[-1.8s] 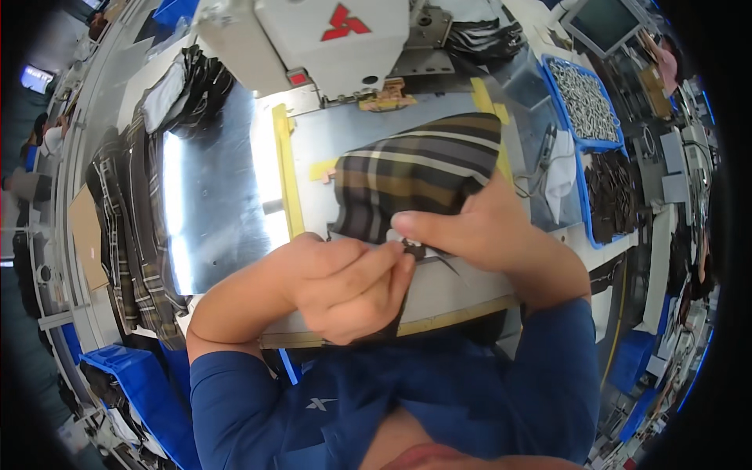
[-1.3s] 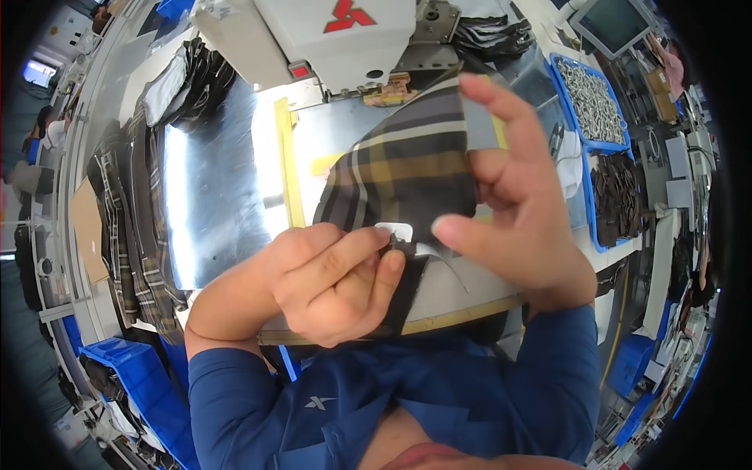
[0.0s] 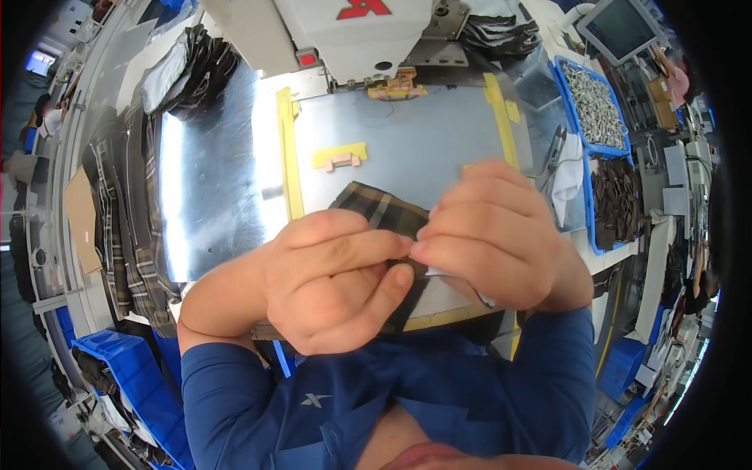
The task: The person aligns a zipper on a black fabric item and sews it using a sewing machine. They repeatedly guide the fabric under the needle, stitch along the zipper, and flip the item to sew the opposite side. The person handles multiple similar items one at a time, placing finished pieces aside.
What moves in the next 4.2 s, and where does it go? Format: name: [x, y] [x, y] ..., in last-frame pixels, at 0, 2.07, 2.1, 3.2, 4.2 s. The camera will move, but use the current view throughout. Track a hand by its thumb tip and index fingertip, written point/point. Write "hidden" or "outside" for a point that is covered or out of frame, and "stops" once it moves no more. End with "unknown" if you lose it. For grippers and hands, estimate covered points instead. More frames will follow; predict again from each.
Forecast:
black and plaid zippered fabric strip: [405, 235] [420, 239] [420, 239] [414, 203] [414, 182]
left hand: [382, 267]/[398, 275] [399, 277]/[402, 265] [394, 270]/[399, 262] [412, 188]/[403, 124] [411, 195]/[400, 119]
right hand: [434, 260]/[426, 240] [443, 278]/[444, 263] [442, 277]/[443, 263] [413, 110]/[421, 105] [419, 136]/[426, 100]

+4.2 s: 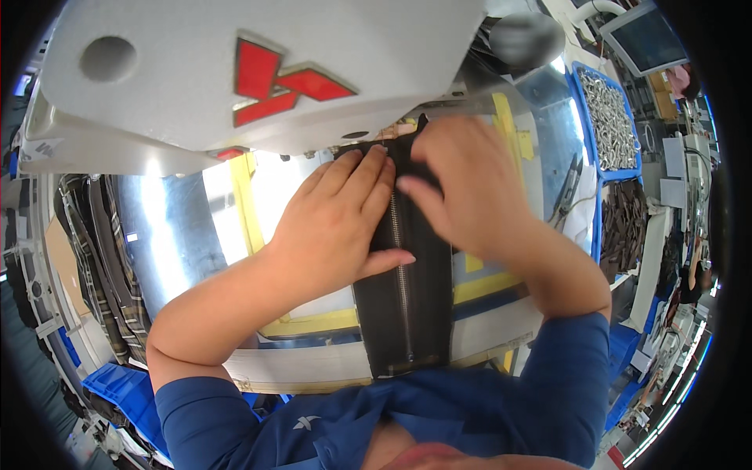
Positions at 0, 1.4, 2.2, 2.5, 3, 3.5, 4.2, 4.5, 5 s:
black and plaid zippered fabric strip: [403, 249] [403, 263] [411, 254] [419, 254] [417, 251] [405, 257] [389, 261] [381, 259] [373, 260]
small dark brown tab: hidden [613, 191] [400, 150] [396, 161] [389, 158] [390, 161] [369, 151] [362, 148] [351, 149]
left hand: [400, 256]/[385, 164] [381, 242]/[380, 158] [402, 266]/[405, 213] [403, 272]/[407, 219] [402, 268]/[406, 214] [389, 242]/[381, 175] [384, 233]/[363, 169] [383, 228]/[354, 172] [377, 228]/[345, 173]
right hand: [411, 188]/[420, 141] [600, 190]/[611, 189] [420, 173]/[411, 144] [414, 175]/[405, 151] [406, 176]/[400, 157] [410, 185]/[402, 168] [409, 169]/[389, 162] [401, 164]/[380, 156] [392, 168]/[370, 155]

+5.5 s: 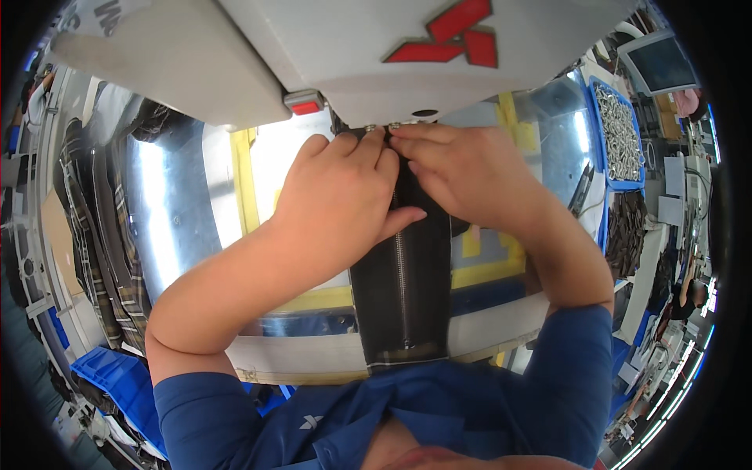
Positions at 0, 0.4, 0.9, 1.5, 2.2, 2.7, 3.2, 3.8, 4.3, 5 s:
black and plaid zippered fabric strip: [402, 244] [402, 253] [420, 247] [433, 244] [431, 247] [430, 249] [431, 249] [431, 243] [429, 242] [414, 246]
small dark brown tab: [388, 136] [386, 138] hidden hidden [438, 154] [430, 154] [430, 142] [426, 141] [419, 140] hidden
silver metal D-ring: hidden hidden hidden [612, 127] [437, 155] [419, 152] hidden hidden hidden hidden
left hand: [403, 214]/[379, 157] [398, 218]/[378, 153] [403, 222]/[399, 155] [417, 226]/[419, 175] [420, 229]/[424, 175] [416, 236]/[418, 166] [418, 233]/[423, 158] [418, 232]/[421, 160] [412, 226]/[414, 155] [407, 205]/[397, 147]
right hand: [421, 166]/[405, 147] [416, 169]/[402, 152] [557, 93]/[551, 81] [604, 126]/[608, 118] [451, 153]/[431, 138] [443, 161]/[433, 146] [435, 132]/[441, 135] [447, 164]/[438, 141] [448, 162]/[433, 139] [424, 145]/[418, 132]

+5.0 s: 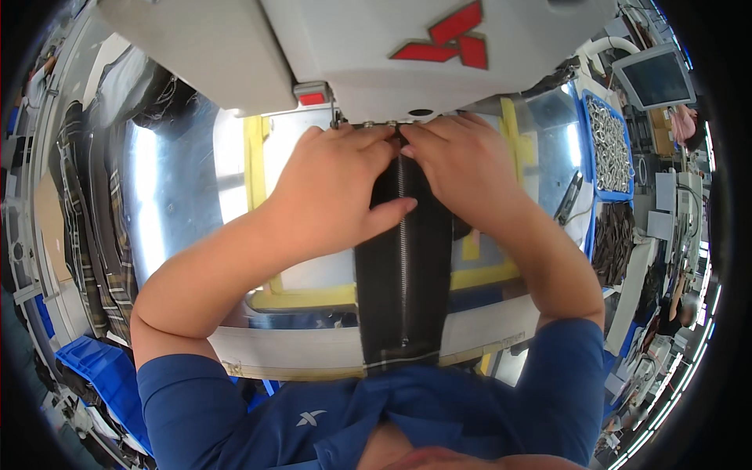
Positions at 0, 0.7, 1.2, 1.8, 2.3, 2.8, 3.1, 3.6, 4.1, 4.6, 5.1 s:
black and plaid zippered fabric strip: [403, 244] [388, 238] [389, 239] [389, 237] [392, 239] [391, 265] [394, 261] [395, 256] [392, 254] [390, 261] [414, 313]
white-lined fabric pocket piece: hidden hidden hidden hidden hidden hidden hidden hidden [116, 91] [122, 63] [310, 275]
left hand: [398, 205]/[391, 148] [384, 200]/[373, 149] [384, 199]/[375, 149] [384, 200]/[371, 146] [386, 203]/[380, 137] [402, 258]/[370, 143] [400, 250]/[373, 138] [395, 243]/[375, 136] [393, 235]/[379, 137] [142, 87]/[133, 71] [292, 296]/[301, 292]
right hand: [417, 148]/[412, 135] [405, 151]/[404, 146] [406, 152]/[401, 142] [408, 161]/[401, 145] [393, 186]/[398, 140] [385, 217]/[399, 138] [384, 212]/[400, 132] [381, 212]/[397, 131] [381, 209]/[398, 130] [372, 202]/[397, 126] [366, 186]/[346, 184]

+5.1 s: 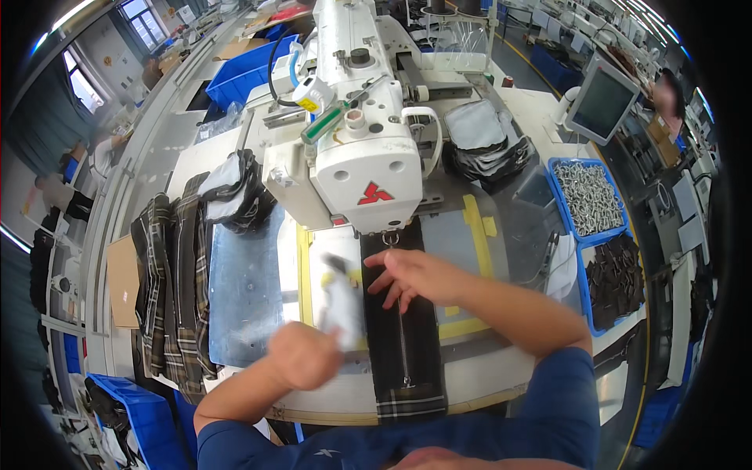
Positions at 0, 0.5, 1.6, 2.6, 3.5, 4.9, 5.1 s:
white-lined fabric pocket piece: [341, 303] [400, 287] [390, 289] [390, 293] [394, 267] [397, 264] [399, 261]
left hand: [332, 338]/[338, 329] [382, 266]/[380, 242] [388, 288]/[385, 271] [386, 282]/[385, 276] [371, 240]/[360, 234] [361, 242]/[359, 223] [369, 239]/[363, 218]
right hand: [378, 269]/[371, 274] [407, 267]/[407, 248] [409, 281]/[406, 270] [402, 276]/[403, 271] [402, 229]/[410, 230] [400, 223]/[408, 220] [406, 223]/[414, 221]

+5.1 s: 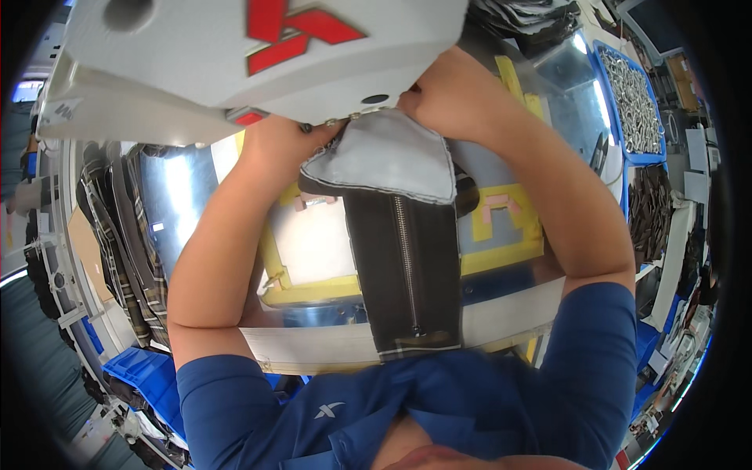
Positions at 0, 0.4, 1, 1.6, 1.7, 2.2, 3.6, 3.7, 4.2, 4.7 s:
white-lined fabric pocket piece: [388, 159] [383, 158] [381, 162] [381, 161] [384, 166] [412, 169] [392, 156] [392, 156] [398, 158] [410, 159]
left hand: [338, 120]/[327, 90] [333, 127]/[328, 98] [324, 135]/[331, 108] [303, 154]/[303, 118] [295, 175]/[294, 132] [364, 231]/[382, 176] [356, 226]/[374, 175] [356, 226]/[373, 176] [363, 232]/[384, 173] [372, 240]/[402, 183]
right hand: [393, 93]/[405, 89] [399, 99]/[415, 94] [402, 100]/[418, 98] [397, 99]/[413, 97] [399, 99]/[414, 99] [405, 96]/[416, 93] [396, 102]/[390, 88] [396, 102]/[389, 86] [406, 96]/[396, 83] [416, 93]/[420, 91]

